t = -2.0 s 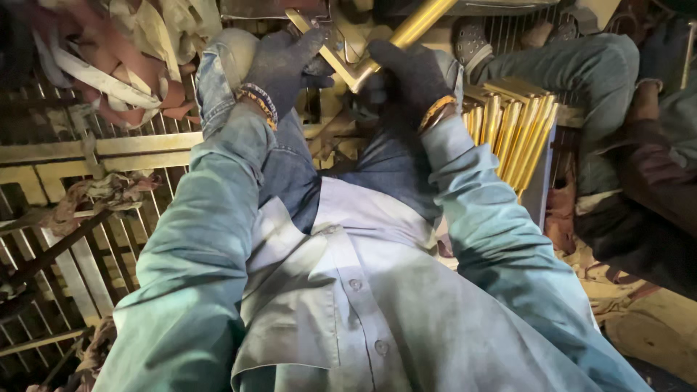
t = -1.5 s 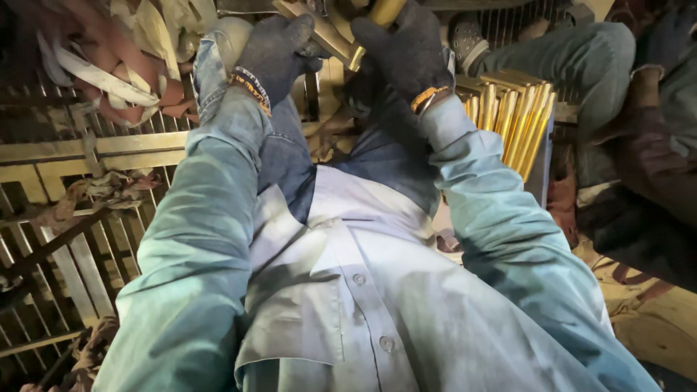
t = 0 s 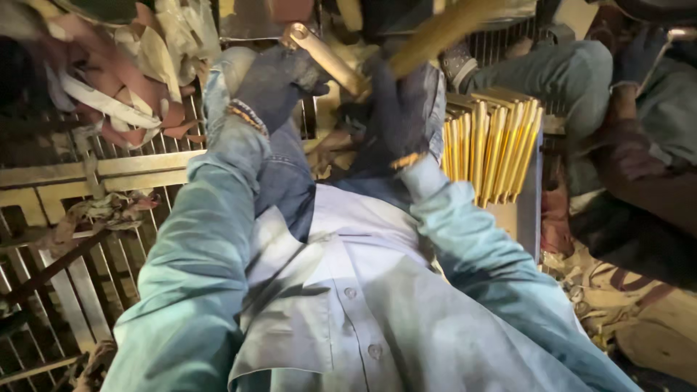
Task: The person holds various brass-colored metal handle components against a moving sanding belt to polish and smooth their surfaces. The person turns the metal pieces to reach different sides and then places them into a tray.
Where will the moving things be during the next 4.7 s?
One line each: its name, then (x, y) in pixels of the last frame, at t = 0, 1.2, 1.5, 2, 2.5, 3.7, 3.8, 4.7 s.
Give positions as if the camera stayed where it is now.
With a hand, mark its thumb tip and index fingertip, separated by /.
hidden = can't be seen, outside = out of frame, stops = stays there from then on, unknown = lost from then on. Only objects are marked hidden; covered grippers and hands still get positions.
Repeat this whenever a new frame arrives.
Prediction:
L-shaped brass handle: (401, 63) (346, 19) (375, 61) (377, 39) (350, 18) (316, 30) (314, 33) (376, 112)
left hand: (313, 82)/(307, 79) (298, 45)/(322, 58) (297, 56)/(301, 75) (276, 50)/(286, 36) (271, 47)/(267, 28) (250, 31)/(239, 19) (230, 22)/(261, 42) (247, 76)/(250, 53)
right hand: (380, 70)/(386, 55) outside (371, 39)/(373, 24) (353, 63)/(356, 47) (329, 48)/(350, 18) (304, 42)/(322, 11) (304, 42)/(325, 8) (340, 103)/(352, 69)

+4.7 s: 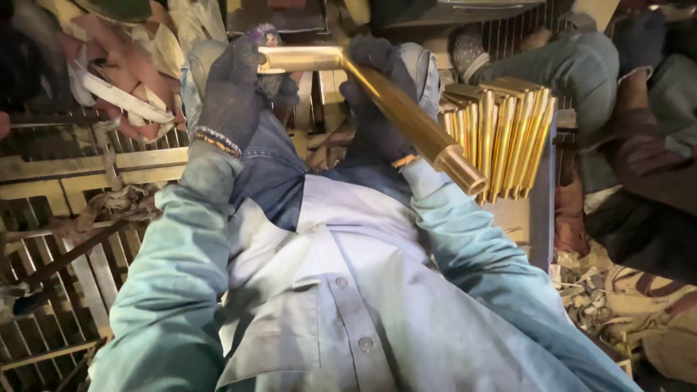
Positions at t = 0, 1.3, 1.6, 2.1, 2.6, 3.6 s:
L-shaped brass handle: (381, 94) (320, 36) (321, 34) (318, 35) (346, 32) (356, 38)
left hand: (251, 60)/(255, 37) (272, 57)/(274, 47) (267, 34)/(273, 39) (260, 34)/(265, 39) (290, 35)/(290, 34) (289, 42)/(306, 47)
right hand: (343, 84)/(356, 47) (343, 10)/(339, 4) (346, 14)/(344, 1) outside outside outside

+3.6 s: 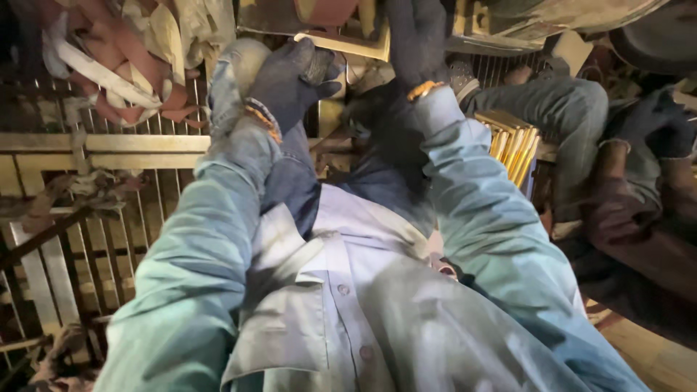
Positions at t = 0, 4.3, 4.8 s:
L-shaped brass handle: (372, 50) outside outside

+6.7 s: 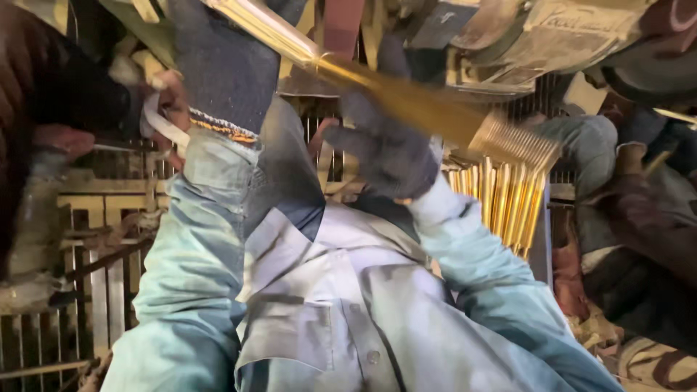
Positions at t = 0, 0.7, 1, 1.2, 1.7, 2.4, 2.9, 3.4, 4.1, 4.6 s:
L-shaped brass handle: (376, 87) (342, 126) (334, 105) (334, 106) (334, 96) (330, 94) (328, 91) (343, 102) (330, 152) (294, 97)
left hand: (286, 8)/outside (240, 65)/(254, 59) (276, 99)/(294, 93) (285, 107)/(297, 100) (286, 90)/(308, 102) (285, 90)/(305, 96) (286, 88)/(306, 95) (286, 106)/(297, 117) (324, 134)/(325, 129) (259, 76)/(269, 80)
right hand: (363, 125)/(348, 116) (355, 129)/(346, 111) (356, 100)/(346, 93) (333, 122)/(340, 97) (330, 100)/(343, 81) (332, 98)/(341, 77) (335, 92)/(339, 75) (367, 87)/(347, 89) (351, 167)/(332, 126) (340, 124)/(338, 103)

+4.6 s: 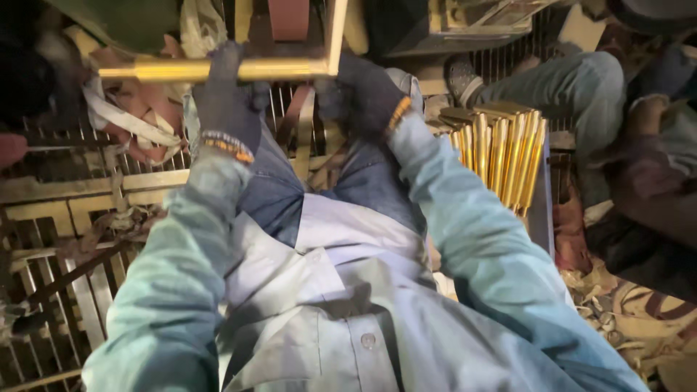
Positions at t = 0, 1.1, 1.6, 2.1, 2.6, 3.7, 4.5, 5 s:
L-shaped brass handle: (272, 69) (255, 60) (270, 87) (273, 107) (242, 98) hidden hidden hidden
left hand: (228, 46)/(241, 50) (215, 36)/(233, 48) (244, 74)/(251, 60) (271, 129)/(255, 107) (304, 145)/(267, 103) outside (179, 79)/(214, 52) (294, 123)/(304, 110)
right hand: (328, 97)/(324, 72) (299, 90)/(299, 78) (342, 96)/(333, 81) (375, 103)/(360, 72) (326, 110)/(307, 104) (288, 101)/(285, 113) (285, 154)/(258, 155) (447, 144)/(441, 133)

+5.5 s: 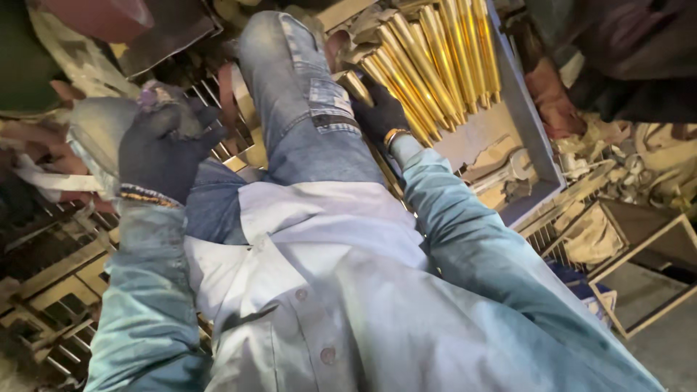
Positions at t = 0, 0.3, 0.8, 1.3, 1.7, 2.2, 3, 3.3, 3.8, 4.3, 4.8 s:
L-shaped brass handle: (364, 100) (363, 76) (202, 72) outside (174, 2) (160, 19) outside outside (226, 36) (229, 29) (241, 75)
left hand: (211, 137)/(202, 121) (191, 112)/(197, 112) (94, 77)/(137, 66) (117, 23)/(143, 24) (113, 16)/(139, 29) (93, 33)/(117, 39) (124, 18)/(139, 22) (131, 21)/(152, 29) (106, 62)/(118, 48) (125, 54)/(132, 39) (146, 43)/(157, 38)
right hand: (356, 99)/(367, 92) (362, 98)/(368, 75) (221, 66)/(198, 11) (216, 8)/outside (211, 9)/outside (188, 19)/(176, 1) (208, 5)/outside (209, 7)/outside (209, 41)/(204, 28) (213, 41)/(208, 32) (233, 76)/(227, 81)

